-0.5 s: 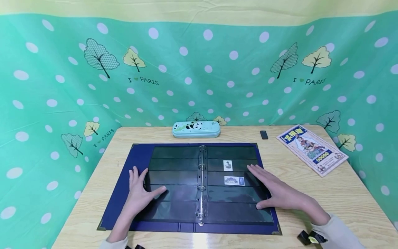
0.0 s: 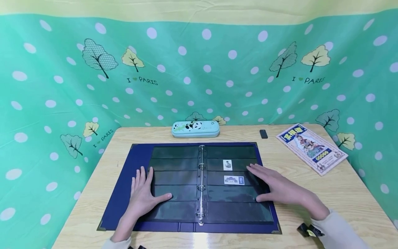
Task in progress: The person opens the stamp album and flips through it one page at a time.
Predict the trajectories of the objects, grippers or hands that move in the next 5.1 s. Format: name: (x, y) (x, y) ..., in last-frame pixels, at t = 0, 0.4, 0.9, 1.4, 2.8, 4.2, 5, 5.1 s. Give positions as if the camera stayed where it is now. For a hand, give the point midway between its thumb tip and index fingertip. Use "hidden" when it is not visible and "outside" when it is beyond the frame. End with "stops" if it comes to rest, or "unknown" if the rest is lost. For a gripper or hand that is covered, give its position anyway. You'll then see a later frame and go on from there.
black stamp album page: (234, 183) (234, 183) (234, 183) (234, 183) (234, 183) (233, 181) (217, 182) (216, 182)
right hand: (249, 182) (249, 165) (249, 157) (249, 159) (257, 164) (256, 182) (229, 196) (227, 197)

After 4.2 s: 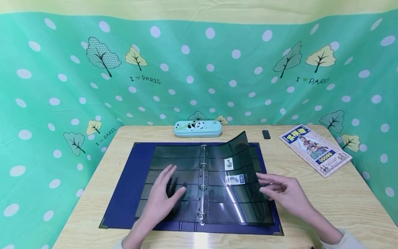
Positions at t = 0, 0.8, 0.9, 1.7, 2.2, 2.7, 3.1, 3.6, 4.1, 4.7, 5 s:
black stamp album page: (235, 181) (219, 182) (218, 182) (209, 184) (199, 178) (187, 174) (181, 172) (178, 172) (176, 171) (170, 174) (168, 176)
left hand: (177, 177) (204, 179) (203, 178) (195, 176) (180, 171) (167, 165) (159, 161) (153, 159) (149, 160) (140, 163) (138, 166)
right hand: (258, 183) (231, 196) (229, 197) (242, 181) (248, 173) (248, 182) (247, 192) stops

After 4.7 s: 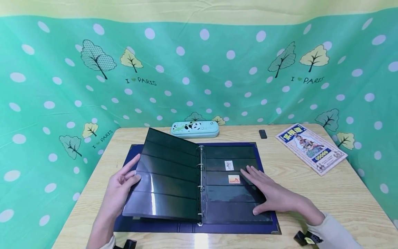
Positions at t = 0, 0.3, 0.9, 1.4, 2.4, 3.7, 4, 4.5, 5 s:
black stamp album page: (167, 176) (164, 178) (167, 181) (167, 185) stops
left hand: (136, 165) (135, 168) (140, 173) (149, 183) (154, 185) stops
right hand: (244, 191) (244, 192) (244, 192) (244, 192) (251, 165) (247, 159) (247, 161) (250, 158) (254, 165)

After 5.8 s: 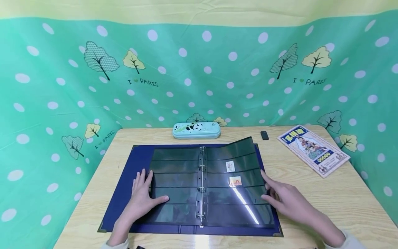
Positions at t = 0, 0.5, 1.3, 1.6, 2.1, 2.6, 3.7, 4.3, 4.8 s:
black stamp album page: (236, 183) (232, 184) (221, 185) (214, 185) (209, 186) (198, 180) (179, 175) (175, 175) (174, 176)
left hand: (156, 185) (169, 177) (208, 184) (206, 183) (195, 182) (179, 173) (156, 164) (150, 164) (148, 165)
right hand: (260, 184) (249, 194) (229, 198) (236, 188) (246, 184) (250, 177) (248, 197) unknown

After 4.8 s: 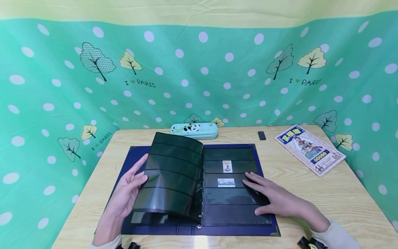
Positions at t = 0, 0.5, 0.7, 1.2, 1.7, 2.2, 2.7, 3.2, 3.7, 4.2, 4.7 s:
black stamp album page: (171, 176) (164, 178) (162, 180) (164, 182) (168, 184) stops
left hand: (145, 166) (136, 168) (133, 171) (134, 176) (140, 177) (146, 182) (149, 185) stops

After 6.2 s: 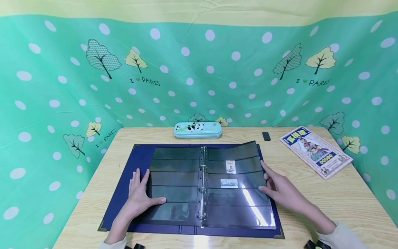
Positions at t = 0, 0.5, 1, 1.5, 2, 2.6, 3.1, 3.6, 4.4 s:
black stamp album page: (236, 185) (237, 186) (237, 185) (233, 185) (225, 186) (217, 185) (214, 186) (203, 183) (179, 176)
left hand: (154, 185) (154, 184) (155, 185) (171, 179) (197, 179) (206, 180) (198, 182) (183, 177) (156, 164)
right hand: (259, 175) (264, 187) (262, 190) (252, 190) (237, 194) (241, 189) (250, 185) (249, 182) (248, 203)

